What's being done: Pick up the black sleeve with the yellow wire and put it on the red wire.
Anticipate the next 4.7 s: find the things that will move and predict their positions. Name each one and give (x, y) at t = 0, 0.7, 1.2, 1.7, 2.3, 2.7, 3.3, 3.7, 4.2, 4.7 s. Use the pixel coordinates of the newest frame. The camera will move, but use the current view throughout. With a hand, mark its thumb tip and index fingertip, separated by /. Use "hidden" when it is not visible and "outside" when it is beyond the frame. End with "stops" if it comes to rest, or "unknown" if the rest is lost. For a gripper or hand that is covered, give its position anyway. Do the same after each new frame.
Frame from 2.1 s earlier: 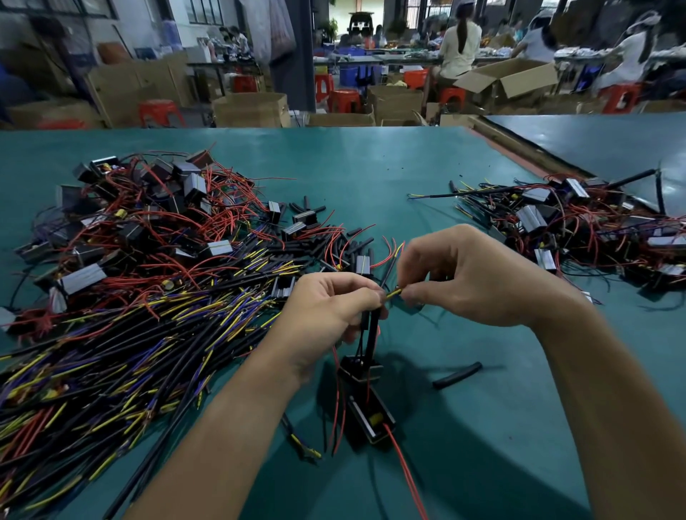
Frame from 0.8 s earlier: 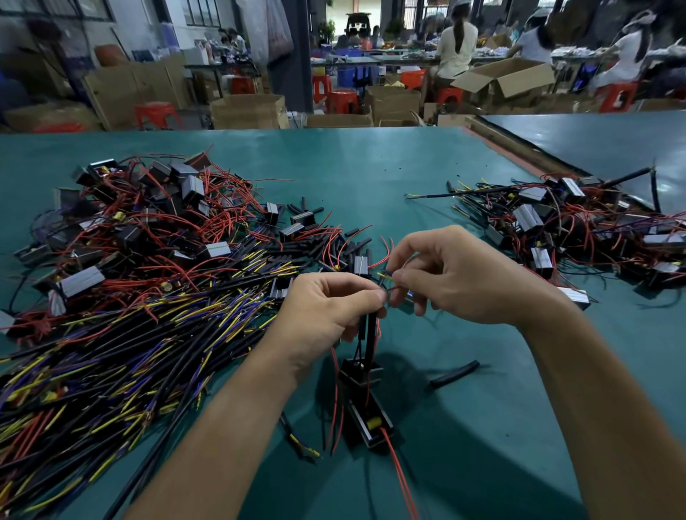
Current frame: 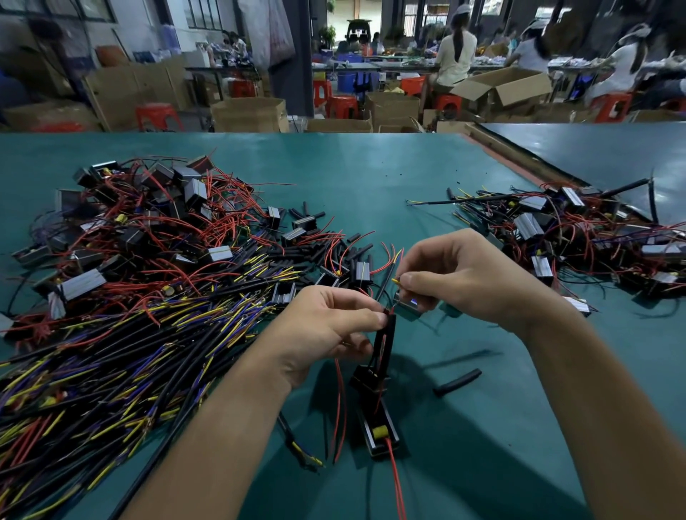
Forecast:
black cable with yellow and purple wires: (413, 294) (411, 292) (410, 297) (414, 291) (420, 308) (429, 322) (449, 329) (432, 329) (453, 328) (461, 333)
left hand: (386, 323)/(388, 321) (401, 316)/(395, 317) (398, 332)/(397, 323) (394, 318)/(394, 318) (396, 310)/(403, 309) (410, 321)/(421, 316) (406, 329)/(416, 330) (403, 318)/(410, 326) (397, 311)/(402, 315) (394, 306)/(390, 301)
right hand: (398, 279)/(400, 288) (395, 285)/(401, 290) (397, 283)/(402, 292) (400, 279)/(407, 288) (404, 296)/(405, 297) (413, 314)/(415, 313) (409, 321)/(422, 327) (405, 319)/(416, 327) (403, 311)/(411, 323) (401, 311)/(410, 320)

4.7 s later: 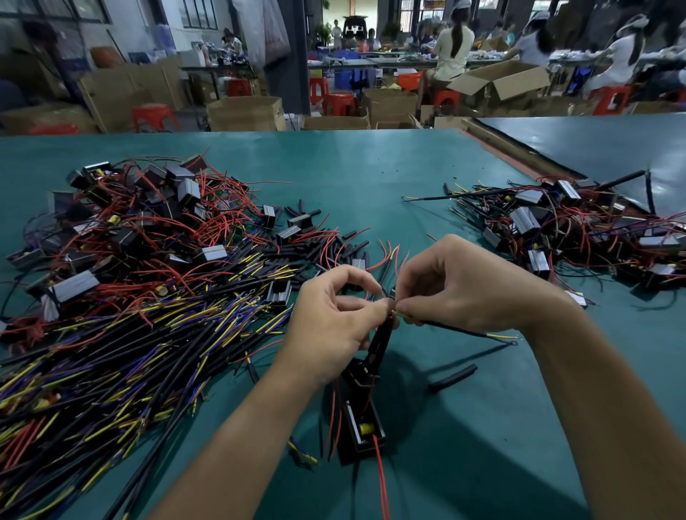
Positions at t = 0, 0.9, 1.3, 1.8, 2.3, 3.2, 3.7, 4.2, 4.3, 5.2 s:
black driver modules with sleeved red wires: (363, 412) (360, 418) (362, 401) (357, 398) (351, 403) (355, 398) stops
black cable with yellow and purple wires: (456, 328) (436, 321) (446, 325) (442, 315) (424, 344) (411, 313) (394, 295) (386, 261) (383, 237) (390, 203)
left hand: (388, 302)/(384, 297) (397, 328)/(398, 326) (397, 309)/(394, 316) (401, 311)/(400, 313) (412, 335)/(408, 336) (396, 305)/(387, 332) (377, 296)/(381, 313) (379, 294)/(378, 308) (379, 294)/(379, 308) (380, 289)/(383, 300)
right hand: (395, 306)/(404, 315) (392, 308)/(390, 311) (392, 299)/(406, 322) (397, 303)/(405, 317) (408, 334)/(420, 338) (393, 296)/(391, 305) (388, 268)/(385, 272) (370, 271)/(376, 309) (370, 272)/(375, 291) (381, 262)/(367, 261)

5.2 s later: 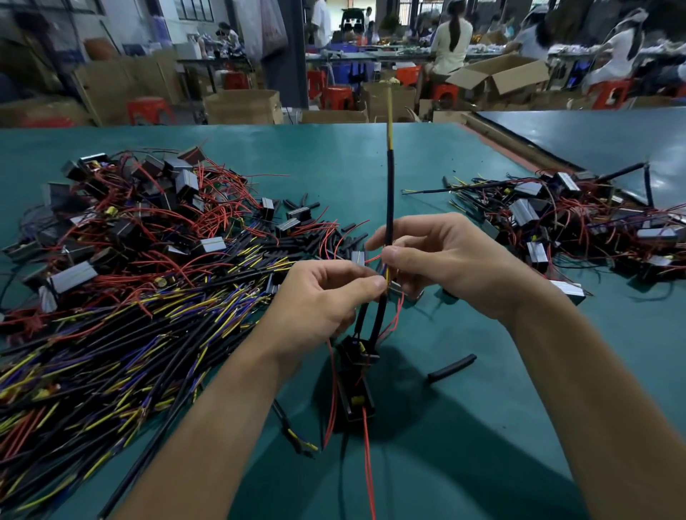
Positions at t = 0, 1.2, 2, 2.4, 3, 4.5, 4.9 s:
black cable with yellow and purple wires: (390, 193) (345, 218) (347, 206) (345, 200) (354, 200) (383, 190) (382, 187)
left hand: (381, 279)/(384, 290) (356, 271)/(356, 269) (360, 255)/(366, 271) (359, 255)/(362, 257) (361, 261)/(363, 263) (377, 302)/(381, 297) (381, 296)/(370, 285)
right hand: (381, 253)/(368, 251) (360, 311)/(379, 323) (362, 295)/(375, 311) (366, 289)/(373, 307) (363, 274)/(372, 293) (367, 249)/(383, 268) (368, 251)/(381, 271)

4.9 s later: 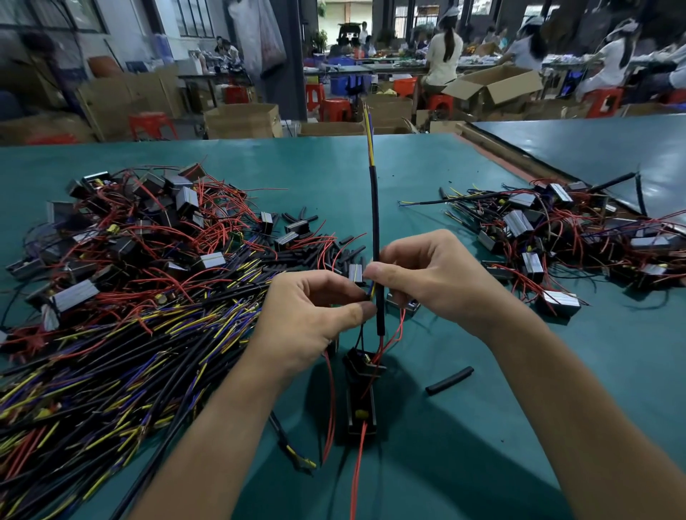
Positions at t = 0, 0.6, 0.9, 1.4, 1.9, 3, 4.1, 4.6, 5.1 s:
black driver modules with sleeved red wires: (362, 397) (362, 396) (362, 393) (360, 394) (359, 398) (347, 395) (419, 302) (557, 290) (588, 288)
black cable with yellow and purple wires: (375, 204) (369, 205) (373, 203) (363, 209) (366, 216) (344, 205) (349, 170) (403, 193) (457, 216)
left hand: (376, 310)/(365, 299) (370, 300)/(369, 296) (376, 296)/(373, 296) (372, 288)/(374, 284) (369, 290)/(369, 287) (352, 270)/(355, 267) (332, 255)/(338, 260) (349, 271)/(351, 280) (327, 294)/(320, 290)
right hand: (362, 267)/(376, 286) (364, 272)/(368, 280) (369, 272)/(368, 272) (368, 264)/(370, 269) (370, 263)/(371, 272) (355, 293)/(368, 302) (396, 244)/(404, 263) (540, 223)/(540, 233) (453, 223)/(448, 206)

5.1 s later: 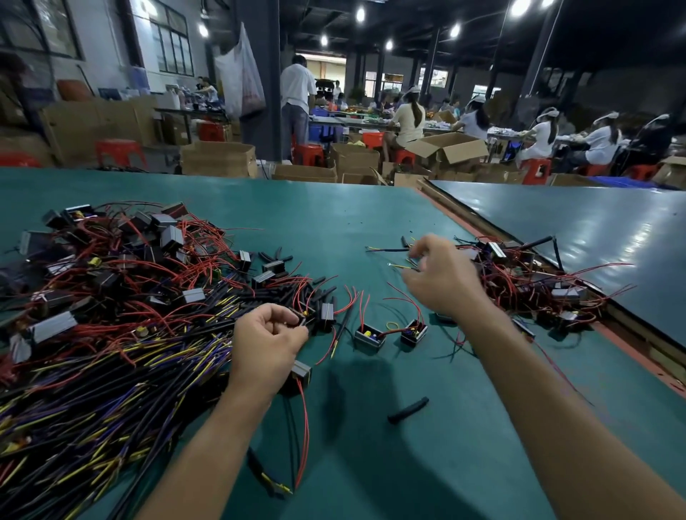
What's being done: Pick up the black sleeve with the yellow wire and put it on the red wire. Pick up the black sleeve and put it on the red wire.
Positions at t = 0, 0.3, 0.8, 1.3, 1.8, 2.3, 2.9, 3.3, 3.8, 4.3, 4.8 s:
pair of small black modules with red wires: (390, 336) (390, 336) (371, 334) (363, 343) (359, 362) (354, 363) (338, 361) (336, 363) (340, 362) (335, 363) (336, 358)
left hand: (304, 330)/(298, 327) (285, 341)/(290, 332) (297, 345)/(295, 322) (305, 332)/(297, 322) (333, 364)/(343, 348) (346, 352)/(343, 342) (333, 330)/(335, 336) (330, 332)/(336, 336) (327, 341)/(317, 326) (318, 339)/(313, 322) (324, 331)/(322, 329)
right hand: (413, 271)/(409, 257) (344, 319)/(327, 316) (391, 293)/(385, 284) (367, 323)/(363, 331) (351, 363)/(340, 340) (341, 338)/(341, 341) (338, 335)/(340, 333) (331, 355)/(334, 342) (325, 356)/(327, 352) (320, 343)/(329, 349) (327, 334)/(326, 339)

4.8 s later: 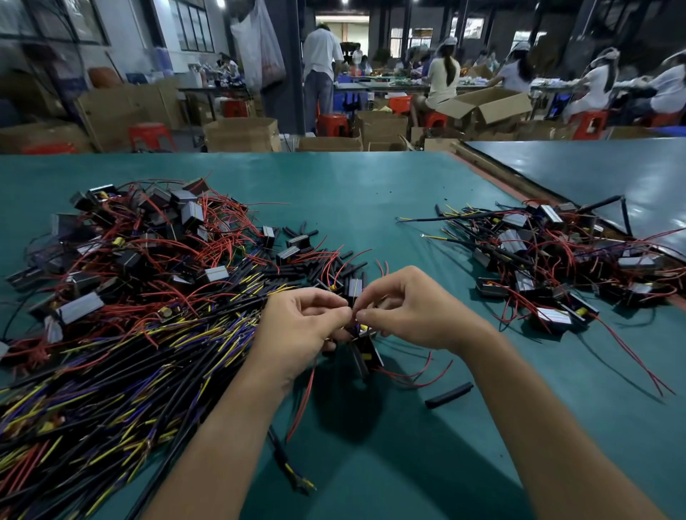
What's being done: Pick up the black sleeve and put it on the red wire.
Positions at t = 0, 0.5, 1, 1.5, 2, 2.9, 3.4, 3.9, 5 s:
pair of small black modules with red wires: (364, 350) (359, 355) (357, 354) (364, 356) (370, 359) (380, 353) (373, 354) (372, 362) (358, 366)
left hand: (351, 311)/(349, 308) (347, 305)/(346, 298) (350, 313)/(343, 300) (352, 315)/(353, 313) (353, 309)/(350, 311) (351, 306)/(354, 317) (324, 290)/(326, 294) (357, 313)/(360, 314) (351, 307)/(353, 313)
right hand: (355, 314)/(354, 319) (349, 322)/(358, 320) (349, 318)/(356, 325) (347, 320)/(355, 326) (349, 319)/(356, 328) (362, 314)/(369, 324) (363, 316)/(372, 326) (359, 325)/(366, 334) (361, 326)/(363, 330)

